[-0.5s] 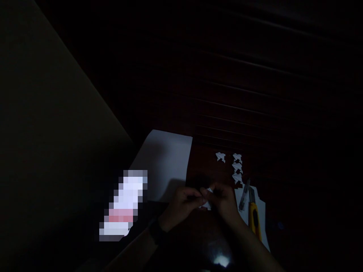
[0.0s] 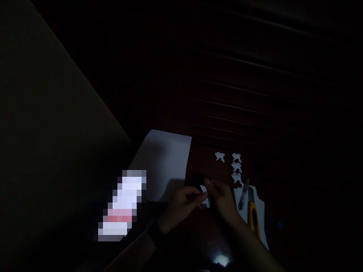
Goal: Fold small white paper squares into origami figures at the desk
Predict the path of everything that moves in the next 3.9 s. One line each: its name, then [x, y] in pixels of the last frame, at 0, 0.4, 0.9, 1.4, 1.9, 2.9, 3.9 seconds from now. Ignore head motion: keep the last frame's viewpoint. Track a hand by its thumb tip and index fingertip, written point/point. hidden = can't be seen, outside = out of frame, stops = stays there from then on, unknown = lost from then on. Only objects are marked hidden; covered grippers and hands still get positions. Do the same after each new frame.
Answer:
small white origami figure: [204, 196] [204, 195] [202, 181] stops
left hand: [206, 195]/[205, 201] [204, 193]/[206, 197] [200, 185]/[203, 188] [198, 183]/[196, 172] [198, 183]/[198, 174] [199, 191]/[200, 178] [198, 190]/[196, 175]
right hand: [208, 182]/[208, 194] [208, 181]/[206, 192] [203, 189]/[206, 176] [203, 190]/[205, 175] [202, 191]/[203, 175] [204, 190]/[202, 178] [203, 191]/[206, 175]

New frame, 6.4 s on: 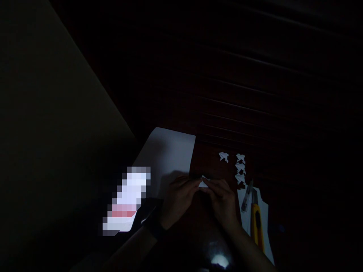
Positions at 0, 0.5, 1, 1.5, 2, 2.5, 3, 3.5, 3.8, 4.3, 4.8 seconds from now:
small white origami figure: [203, 183] [204, 186] [203, 190] [202, 190] [203, 191] [203, 198] [205, 202] [206, 207] [205, 221] [204, 231] [206, 209]
left hand: [197, 186]/[205, 181] [202, 188]/[202, 177] [203, 186]/[203, 190] [201, 185]/[202, 188] [201, 187]/[202, 193] [202, 191]/[202, 200] [203, 201]/[206, 206] [203, 206]/[203, 210] [205, 209]/[204, 217] [206, 213]/[203, 227] [211, 220]/[209, 220]
right hand: [207, 190]/[203, 180] [207, 187]/[204, 184] [208, 188]/[205, 186] [206, 188]/[202, 186] [205, 188]/[202, 189] [203, 199]/[201, 195] [202, 208]/[201, 207] [210, 207]/[205, 209] [207, 215]/[209, 215] [204, 231]/[204, 234] [211, 201]/[209, 220]

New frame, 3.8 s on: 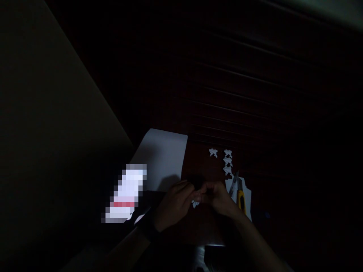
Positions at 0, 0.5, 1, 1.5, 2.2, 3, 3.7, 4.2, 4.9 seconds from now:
small white origami figure: [196, 202] [195, 208] [196, 191] [196, 198] [192, 194] [197, 192] [193, 186] [192, 181] [199, 183]
left hand: [196, 193]/[195, 200] [196, 195]/[194, 206] [200, 198]/[199, 200] [201, 206]/[202, 207] [201, 205]/[199, 206] [195, 193]/[196, 184] [195, 190]/[198, 183] [192, 184]/[191, 168] [196, 190]/[195, 176]
right hand: [198, 197]/[199, 198] [195, 207]/[195, 212] [200, 184]/[199, 201] [198, 194]/[201, 211] [197, 192]/[201, 208] [197, 197]/[202, 204] [199, 191]/[198, 191] [197, 192]/[197, 174] [199, 184]/[203, 172]

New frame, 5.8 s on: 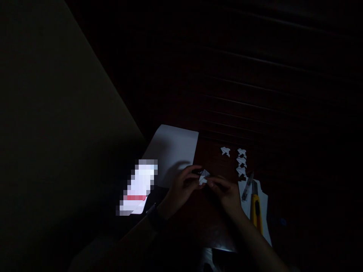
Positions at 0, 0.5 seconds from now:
left hand: [200, 180]/[203, 171] [203, 185]/[207, 182]
right hand: [211, 183]/[207, 180] [216, 189]/[211, 181]

